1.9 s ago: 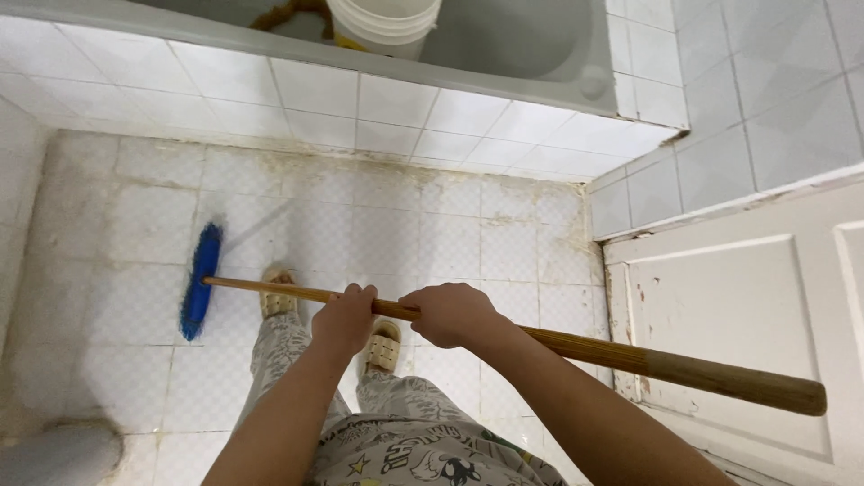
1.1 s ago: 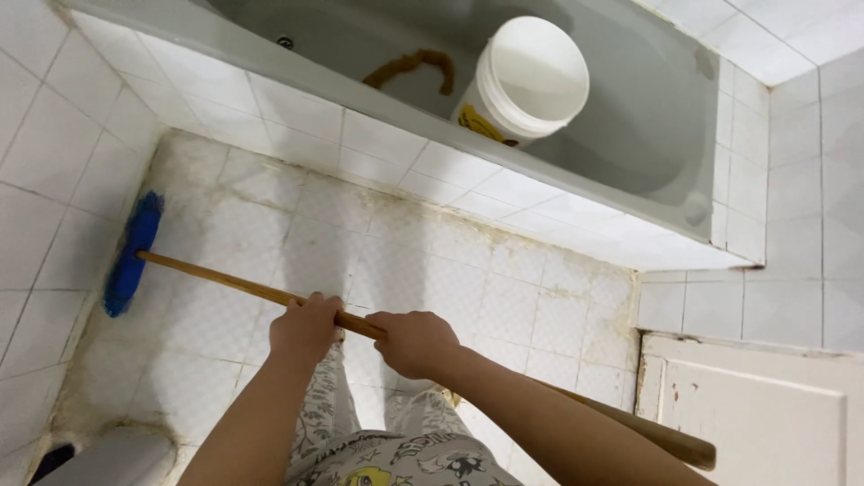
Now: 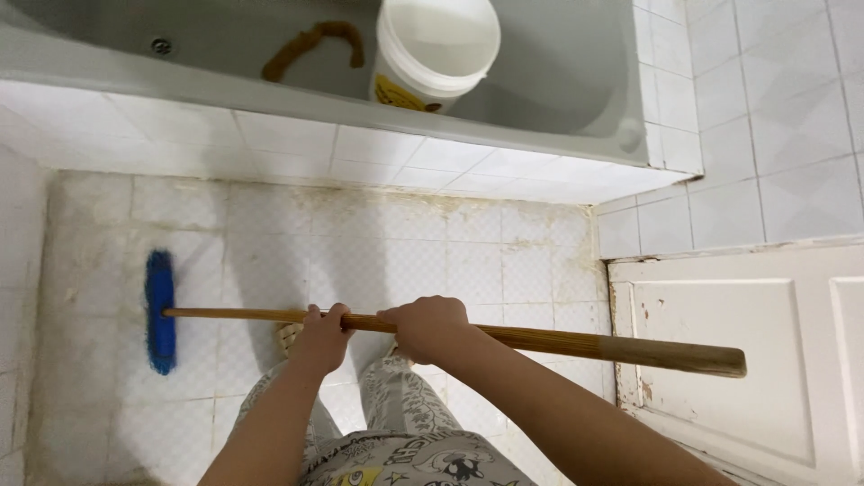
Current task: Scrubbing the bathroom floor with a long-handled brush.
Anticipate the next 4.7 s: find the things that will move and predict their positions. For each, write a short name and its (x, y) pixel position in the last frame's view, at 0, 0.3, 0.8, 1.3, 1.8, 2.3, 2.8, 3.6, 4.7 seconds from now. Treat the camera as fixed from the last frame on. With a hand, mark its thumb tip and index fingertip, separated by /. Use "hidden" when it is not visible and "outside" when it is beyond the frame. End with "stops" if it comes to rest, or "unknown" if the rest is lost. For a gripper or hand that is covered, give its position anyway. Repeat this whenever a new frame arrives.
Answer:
blue scrub brush with long wooden handle: (367, 323) (444, 326) (532, 337) (510, 312) (335, 267) (230, 238) (258, 239) (450, 311) (519, 361)
left hand: (354, 323)/(345, 312) (425, 328)/(414, 317) (509, 338)/(498, 330) (485, 313)/(472, 307) (315, 276)/(301, 270) (206, 249)/(213, 237) (246, 253)/(242, 249) (424, 310)/(418, 304) (490, 362)/(485, 346)
right hand: (406, 348)/(379, 319) (489, 341)/(465, 326) (580, 356)/(561, 340) (554, 334)/(536, 314) (366, 274)/(355, 263) (240, 233)/(237, 226) (277, 234)/(268, 225) (485, 329)/(472, 312) (567, 389)/(549, 367)

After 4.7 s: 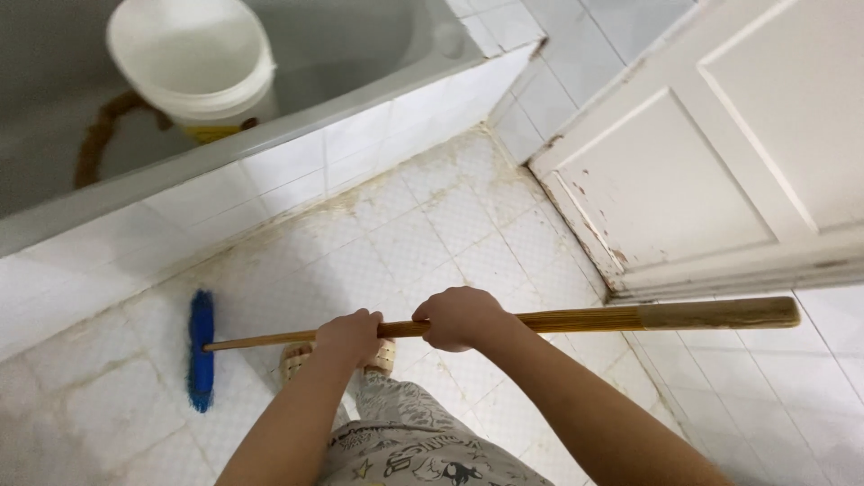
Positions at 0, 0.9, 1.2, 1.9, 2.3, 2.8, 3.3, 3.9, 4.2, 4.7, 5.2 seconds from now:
blue scrub brush with long wooden handle: (398, 329) (311, 362) (375, 356) (562, 384) (625, 437) (608, 398) (574, 348) (563, 281) (565, 287) (633, 351) (724, 478)
left hand: (381, 343)/(377, 329) (294, 376)/(286, 365) (340, 368)/(338, 356) (531, 378)/(530, 358) (590, 422)/(589, 408) (574, 382)/(572, 377) (546, 332)/(544, 326) (538, 269)/(550, 260) (551, 287)/(538, 274) (613, 357)/(599, 333) (698, 479)/(673, 440)
right hand: (434, 334)/(419, 321) (344, 365)/(331, 362) (415, 364)/(398, 357) (602, 405)/(589, 389) (673, 468)/(661, 454) (646, 423)/(640, 413) (603, 367)/(597, 360) (582, 298)/(578, 300) (584, 284)/(578, 305) (654, 357)/(660, 367) outside

